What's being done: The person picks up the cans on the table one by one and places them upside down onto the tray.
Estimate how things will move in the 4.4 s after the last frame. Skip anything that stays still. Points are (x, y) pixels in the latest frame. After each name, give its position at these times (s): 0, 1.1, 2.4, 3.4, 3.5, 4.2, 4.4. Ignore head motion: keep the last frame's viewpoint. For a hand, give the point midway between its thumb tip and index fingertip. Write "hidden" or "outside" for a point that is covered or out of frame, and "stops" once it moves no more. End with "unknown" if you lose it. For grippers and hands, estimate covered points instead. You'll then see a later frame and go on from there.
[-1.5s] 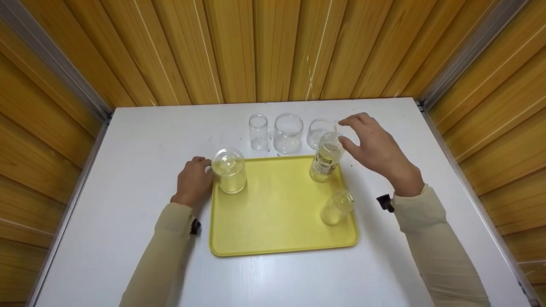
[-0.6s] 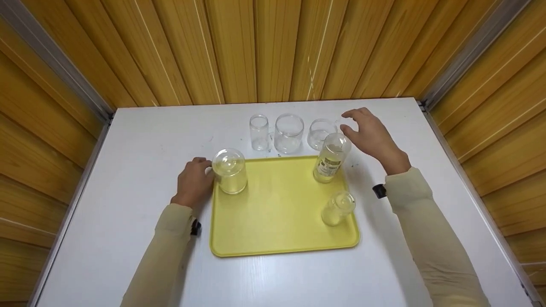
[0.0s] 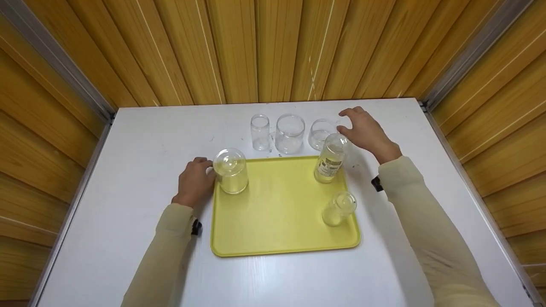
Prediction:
short wide clear jar: (322, 135) (322, 135) (322, 134) (327, 136) (328, 135) (338, 121) (338, 118)
right hand: (344, 125) (326, 130) (322, 133) (328, 133) (329, 132) (342, 117) (344, 113)

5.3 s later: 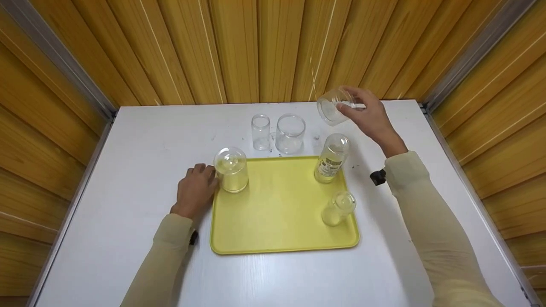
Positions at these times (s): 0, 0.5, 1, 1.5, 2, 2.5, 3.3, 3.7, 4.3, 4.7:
short wide clear jar: (336, 106) (331, 106) (326, 114) (324, 117) (327, 122) (325, 130) (323, 141) (321, 143) (319, 146) (316, 148)
left hand: (221, 176) (221, 175) (221, 176) (220, 175) (221, 176) (220, 175) (213, 169) (197, 148) (231, 131) (256, 132)
right hand: (344, 100) (342, 99) (338, 104) (338, 108) (344, 114) (346, 123) (344, 134) (342, 136) (340, 139) (336, 142)

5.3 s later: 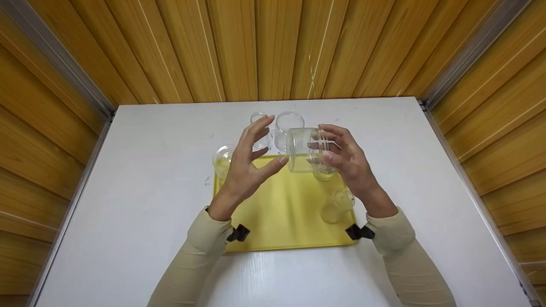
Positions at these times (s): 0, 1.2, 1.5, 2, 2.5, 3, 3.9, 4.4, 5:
short wide clear jar: (307, 150) (304, 151) (303, 151) (302, 151) (296, 152) (278, 156) (256, 175) (251, 185) (247, 192)
left hand: (284, 139) (300, 151) (300, 151) (300, 153) (297, 155) (286, 161) (271, 182) (268, 189) (262, 198)
right hand: (326, 143) (324, 144) (323, 144) (323, 145) (332, 141) (369, 126) (367, 140) (352, 159) (347, 169)

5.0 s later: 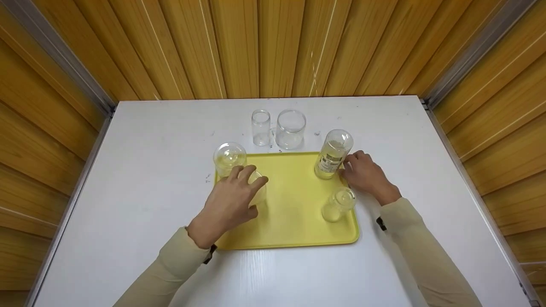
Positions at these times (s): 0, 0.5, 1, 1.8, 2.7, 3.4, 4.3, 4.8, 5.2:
short wide clear jar: (247, 190) (247, 192) (243, 195) (240, 199) stops
left hand: (263, 196) (263, 198) (258, 202) (254, 204) (253, 205) (253, 206) (269, 191) (268, 153) (266, 136)

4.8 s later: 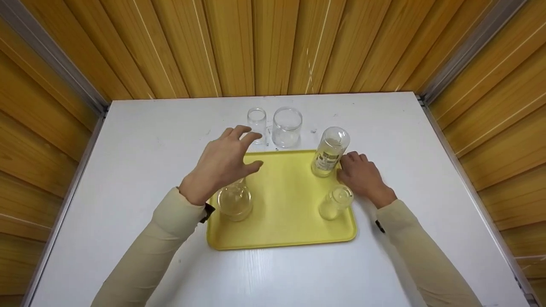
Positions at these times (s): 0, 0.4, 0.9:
left hand: (264, 152) (262, 134) (260, 119)

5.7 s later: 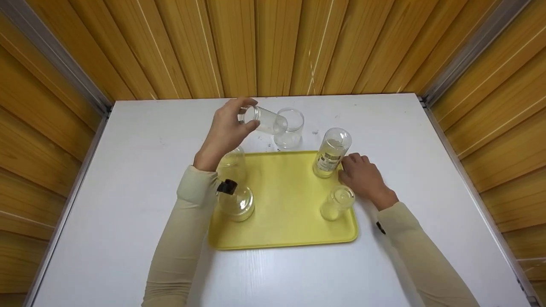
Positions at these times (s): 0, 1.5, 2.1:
tall slim clear jar: (265, 120) (270, 135) (270, 138)
left hand: (262, 115) (252, 135) (251, 139)

